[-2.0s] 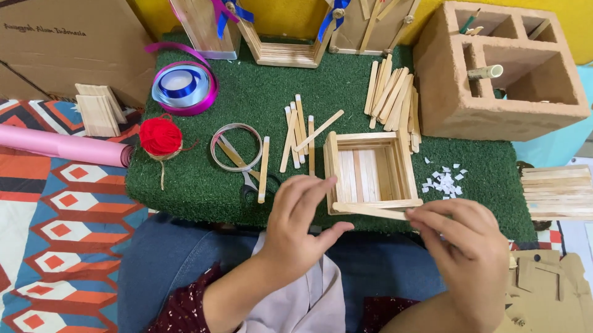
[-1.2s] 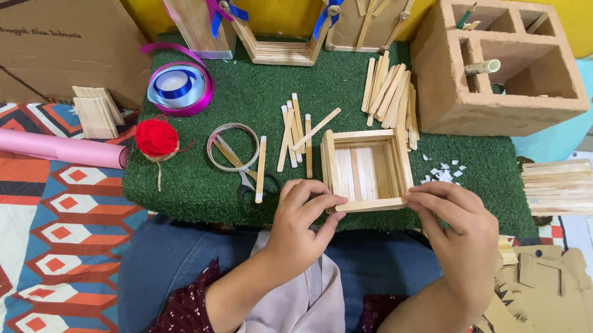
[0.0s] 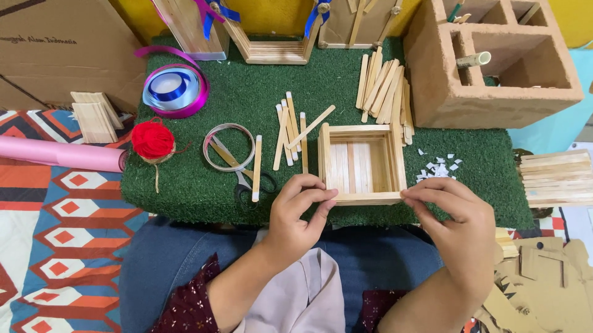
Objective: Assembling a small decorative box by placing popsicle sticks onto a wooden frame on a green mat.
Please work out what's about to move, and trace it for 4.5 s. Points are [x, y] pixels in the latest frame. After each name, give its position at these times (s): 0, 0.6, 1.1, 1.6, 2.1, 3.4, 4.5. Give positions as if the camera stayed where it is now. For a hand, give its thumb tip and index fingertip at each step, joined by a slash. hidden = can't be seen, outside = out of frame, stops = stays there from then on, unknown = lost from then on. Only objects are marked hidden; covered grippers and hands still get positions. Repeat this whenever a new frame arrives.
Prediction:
wooden popsicle stick with taped ends: [257, 168] [257, 168] [257, 168] [257, 168] hidden [245, 158] [329, 232]
left hand: [331, 202]/[333, 195] [332, 207]/[330, 186] [329, 198]/[329, 191] [323, 202]/[331, 193] [269, 167]/[269, 140] [261, 152]/[260, 147] [331, 241]/[341, 214]
right hand: [409, 206]/[406, 191] [408, 207]/[407, 190] [407, 209]/[407, 194] [407, 209]/[402, 194] [424, 200]/[419, 190] [430, 190]/[429, 182] [347, 226]/[353, 214]

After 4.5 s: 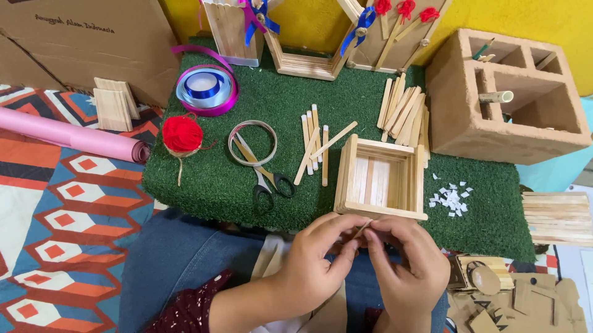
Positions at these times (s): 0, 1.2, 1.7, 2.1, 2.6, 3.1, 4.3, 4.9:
wooden popsicle stick with taped ends: [352, 240] [347, 233] [355, 240] [348, 234] [334, 219] [311, 211] [307, 219] [311, 223]
left hand: [354, 248]/[368, 223] [353, 237]/[356, 210] [358, 244]/[365, 218] [353, 229]/[354, 204] [327, 207]/[320, 185] [314, 205]/[308, 185] [342, 223]/[345, 216] [343, 224]/[343, 216]
right hand: [368, 236]/[376, 225] [400, 229]/[400, 217] [370, 222]/[373, 218] [442, 210]/[438, 206] [475, 207]/[476, 194] [355, 245]/[356, 232] [349, 228]/[356, 224] [351, 231]/[354, 227]

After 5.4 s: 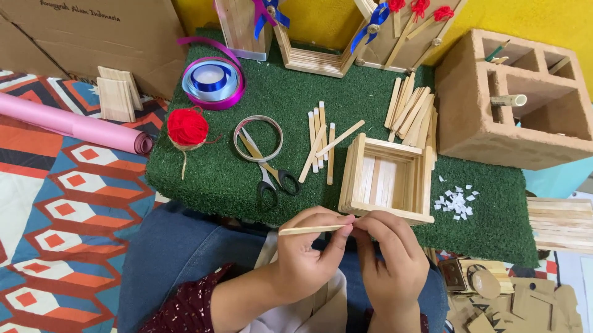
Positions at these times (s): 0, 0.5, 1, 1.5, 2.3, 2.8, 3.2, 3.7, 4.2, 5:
wooden popsicle stick with taped ends: [317, 228] [318, 225] [316, 215] [315, 214] [316, 213] [318, 217] [317, 201] [318, 208] [372, 230] [387, 213]
left hand: [349, 229]/[351, 219] [348, 227]/[351, 219] [347, 224]/[348, 219] [346, 223]/[347, 219] [347, 225]/[349, 218] [348, 224]/[348, 218] [344, 219]/[349, 212] [336, 212]/[345, 202] [345, 217]/[362, 197] [349, 213]/[359, 201]
right hand: [356, 232]/[360, 224] [355, 233]/[357, 224] [353, 230]/[356, 226] [353, 230]/[356, 224] [351, 235]/[355, 231] [351, 230]/[356, 218] [364, 234]/[366, 221] [472, 216]/[471, 207] [423, 261]/[430, 234] [426, 226]/[428, 216]

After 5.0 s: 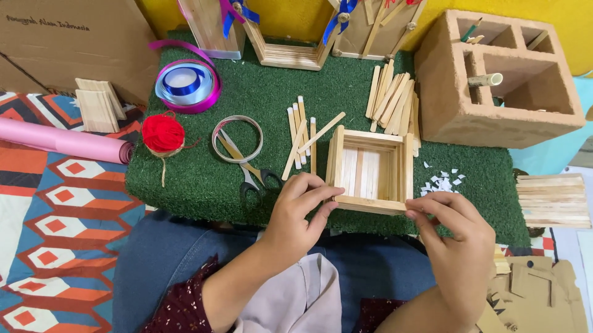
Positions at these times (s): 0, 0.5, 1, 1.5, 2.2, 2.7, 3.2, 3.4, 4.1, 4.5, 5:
wooden popsicle stick with taped ends: [294, 151] [294, 151] [294, 151] [294, 151] [294, 151] [294, 151] [297, 144] [297, 141] [361, 264] [357, 233] [312, 232]
left hand: [332, 205]/[341, 192] [334, 202]/[342, 192] [328, 199]/[339, 186] [334, 199]/[336, 190] [335, 200]/[334, 183] [321, 191]/[325, 170] [292, 164]/[287, 156] [290, 159]/[287, 157] [354, 271]/[360, 265] [348, 245]/[346, 211] [324, 239]/[327, 230]
right hand: [410, 212]/[411, 202] [405, 211]/[407, 200] [404, 210]/[406, 195] [404, 209]/[405, 201] [417, 211]/[417, 199] [452, 201]/[450, 185] [462, 194]/[458, 188] [450, 194]/[448, 188] [377, 254]/[386, 242] [361, 231]/[376, 209] [331, 240]/[344, 226]

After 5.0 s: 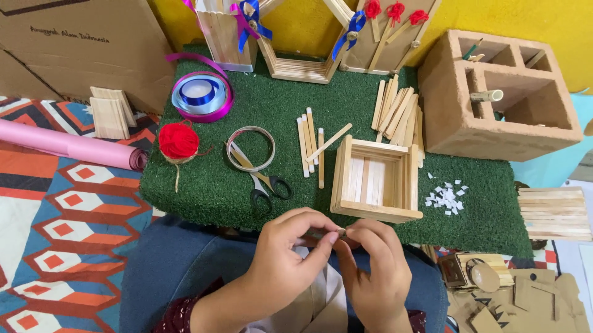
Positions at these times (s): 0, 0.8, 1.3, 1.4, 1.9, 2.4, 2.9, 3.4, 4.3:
wooden popsicle stick with taped ends: [322, 235] [317, 237] [312, 252] [313, 255] [319, 236] [319, 234] [318, 233] [318, 231] [322, 234]
left hand: [333, 242]/[336, 233] [317, 246]/[316, 242] [314, 241]/[319, 237] [313, 239]/[319, 234] [322, 236]/[322, 235] [321, 236]/[324, 233] [322, 234]/[321, 232] [320, 232]/[324, 228] [326, 236]/[329, 232]
right hand: [338, 244]/[352, 230] [323, 244]/[330, 231] [320, 243]/[331, 230] [321, 240]/[331, 226] [326, 239]/[337, 226] [326, 238]/[339, 226] [328, 237]/[339, 224] [328, 235]/[337, 223] [335, 239]/[344, 224]

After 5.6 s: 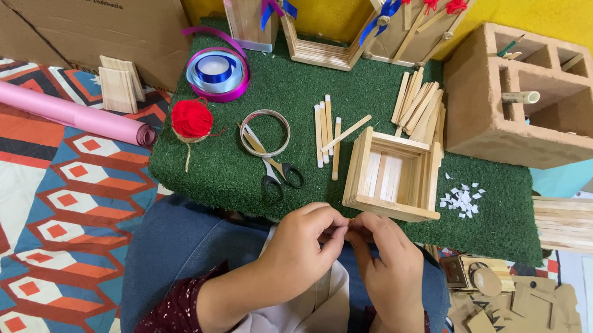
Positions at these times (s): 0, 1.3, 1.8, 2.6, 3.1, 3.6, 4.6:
left hand: [340, 236]/[345, 230] [345, 239]/[348, 232] [351, 238]/[352, 233] [351, 245]/[358, 231] stops
right hand: [351, 239]/[357, 220] [355, 241]/[363, 224] [362, 236]/[371, 224] [363, 241]/[368, 222] [355, 237]/[364, 227] [355, 237]/[364, 225] [364, 236]/[369, 226]

